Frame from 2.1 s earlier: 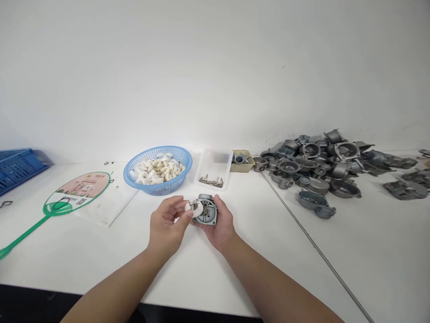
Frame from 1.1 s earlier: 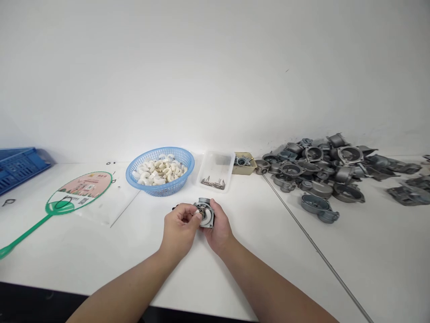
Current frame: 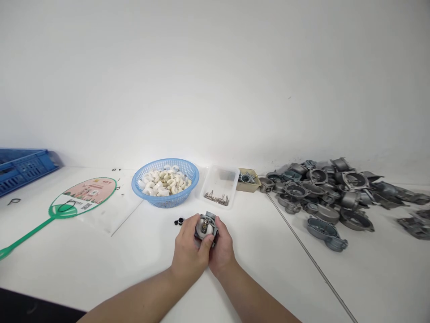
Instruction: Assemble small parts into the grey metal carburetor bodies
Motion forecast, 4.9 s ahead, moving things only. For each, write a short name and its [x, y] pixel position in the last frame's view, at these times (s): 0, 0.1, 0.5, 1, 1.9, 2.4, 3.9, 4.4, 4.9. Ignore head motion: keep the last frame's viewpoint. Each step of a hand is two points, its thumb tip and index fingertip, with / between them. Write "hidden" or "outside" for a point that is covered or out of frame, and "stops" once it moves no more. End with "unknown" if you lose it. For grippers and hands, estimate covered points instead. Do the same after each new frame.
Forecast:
grey metal carburetor body: [207, 228] [206, 227] [202, 225] [202, 225] [197, 221] [194, 221] [190, 224] [191, 222] [185, 221]
white plastic float: [204, 229] [204, 228] [201, 225] [200, 225] [194, 222] [190, 222] [184, 228] [182, 225] [184, 222]
left hand: [206, 234]/[199, 215] [205, 233]/[197, 215] [203, 232]/[196, 212] [203, 230]/[199, 213] [201, 225]/[194, 206] [199, 222]/[193, 208] [196, 231]/[188, 206] [193, 227]/[184, 202] [194, 226]/[185, 204]
right hand: [214, 215]/[203, 218] [213, 215]/[203, 218] [211, 215]/[203, 213] [210, 215]/[200, 214] [205, 215]/[192, 212] [201, 218]/[191, 213] [203, 218]/[189, 218] [209, 215]/[203, 215] [211, 193]/[209, 194]

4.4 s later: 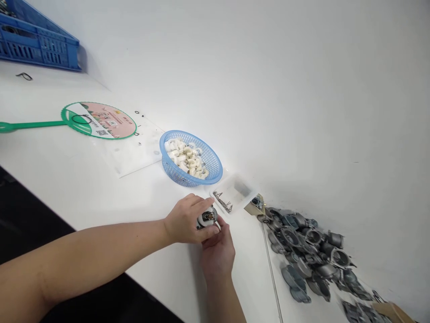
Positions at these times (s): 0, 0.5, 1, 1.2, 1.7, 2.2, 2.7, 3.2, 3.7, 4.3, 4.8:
small metal pin: hidden hidden hidden hidden hidden hidden hidden hidden hidden [232, 203] [215, 224]
left hand: [218, 229]/[218, 200] [215, 226]/[213, 200] [215, 224]/[212, 199] [214, 224]/[211, 198] [214, 223]/[211, 199] [214, 223]/[211, 200] [214, 222]/[211, 201] [213, 222]/[210, 200] [214, 221]/[210, 201] [213, 221]/[209, 201] [216, 225]/[212, 203]
right hand: [226, 221]/[217, 215] [227, 197]/[224, 197] [217, 200]/[219, 199] [218, 200]/[219, 198] [218, 198]/[221, 197] [219, 197]/[222, 197] [223, 196]/[220, 194] [223, 196]/[219, 190] [226, 194]/[221, 191] [236, 202]/[231, 202] [218, 227]/[216, 230]

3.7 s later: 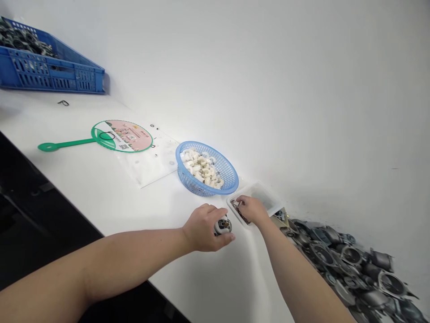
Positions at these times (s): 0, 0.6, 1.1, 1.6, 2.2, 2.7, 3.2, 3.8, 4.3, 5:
grey metal carburetor body: [223, 226] [222, 227] [226, 231] [227, 234] [228, 233] [229, 232] [228, 231] [220, 237] [214, 247] [220, 238]
white plastic float: [222, 226] [220, 228] [222, 229] [223, 232] [224, 232] [224, 232] [224, 230] [217, 236] [211, 246] [219, 237]
small metal pin: hidden [251, 216] [236, 240] [236, 242] [237, 241] [236, 239] [235, 237] hidden hidden [229, 241]
left hand: [234, 236]/[228, 214] [233, 236]/[228, 215] [237, 240]/[230, 217] [238, 243]/[231, 218] [240, 245]/[233, 218] [239, 242]/[232, 220] [241, 240]/[230, 224] [224, 241]/[219, 237] [218, 252]/[214, 237] [218, 244]/[226, 233]
right hand: [243, 206]/[237, 203] [255, 215]/[249, 216] [239, 243]/[237, 246] [240, 246]/[237, 249] [242, 245]/[236, 248] [239, 242]/[235, 243] [235, 239]/[233, 239] [227, 246]/[224, 244] [222, 253]/[218, 248] [231, 245]/[227, 244]

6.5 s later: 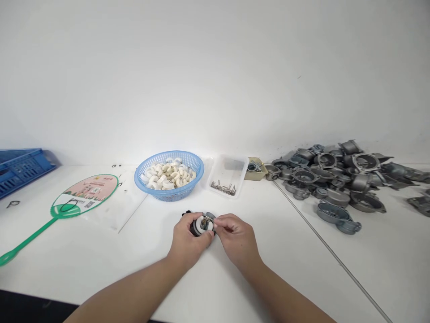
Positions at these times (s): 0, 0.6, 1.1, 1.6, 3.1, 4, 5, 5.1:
right hand: [217, 223]/[211, 224] [220, 224]/[214, 227] [219, 227]/[210, 230] [215, 229]/[206, 230] [213, 230]/[210, 228] [218, 234]/[214, 234] [211, 227]/[214, 221] [210, 227]/[214, 220]

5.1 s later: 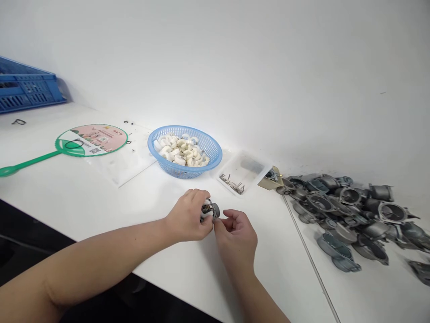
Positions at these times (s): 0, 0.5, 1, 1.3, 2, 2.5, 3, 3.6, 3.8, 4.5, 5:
right hand: [217, 219]/[222, 213] [219, 219]/[222, 214] [220, 219]/[224, 210] [220, 219]/[223, 211] [222, 220]/[225, 206] [221, 221]/[226, 202] [222, 218]/[223, 204] [218, 218]/[217, 219] stops

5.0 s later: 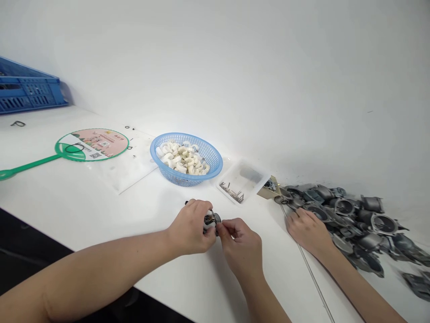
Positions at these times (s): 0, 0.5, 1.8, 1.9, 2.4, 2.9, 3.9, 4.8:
small metal pin: hidden hidden hidden hidden [219, 226] [221, 220] [222, 219] [231, 230]
right hand: [220, 224]/[220, 230] [219, 224]/[219, 229] [222, 232]/[215, 235] [224, 235]/[216, 236] [225, 231]/[218, 230] [225, 218]/[223, 216] [225, 220]/[222, 218] [234, 236]/[230, 237]

